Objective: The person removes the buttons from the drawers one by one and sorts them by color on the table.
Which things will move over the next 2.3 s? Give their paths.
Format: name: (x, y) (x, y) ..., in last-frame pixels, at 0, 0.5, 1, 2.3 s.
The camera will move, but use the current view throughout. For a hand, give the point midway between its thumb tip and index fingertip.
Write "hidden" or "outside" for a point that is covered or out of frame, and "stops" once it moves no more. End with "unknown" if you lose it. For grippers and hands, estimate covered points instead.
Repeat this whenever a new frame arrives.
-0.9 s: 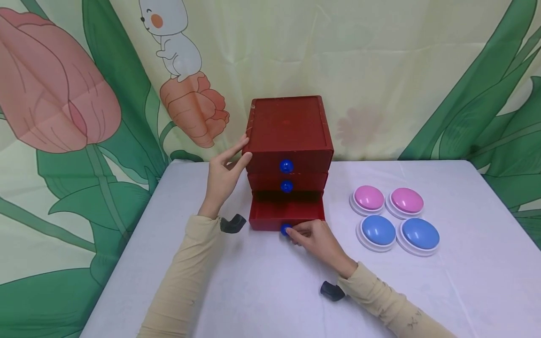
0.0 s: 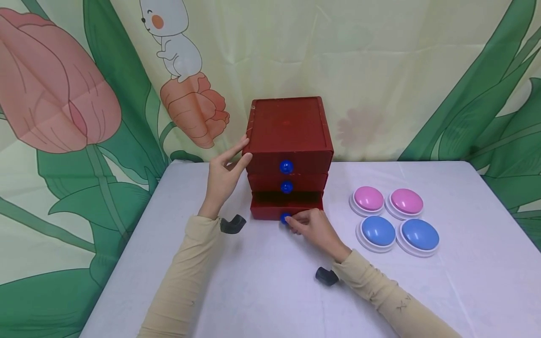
red drawer with blue knob: (281, 213) (281, 208) (281, 201) (281, 198)
right hand: (289, 224) (289, 218) (290, 211) (290, 206)

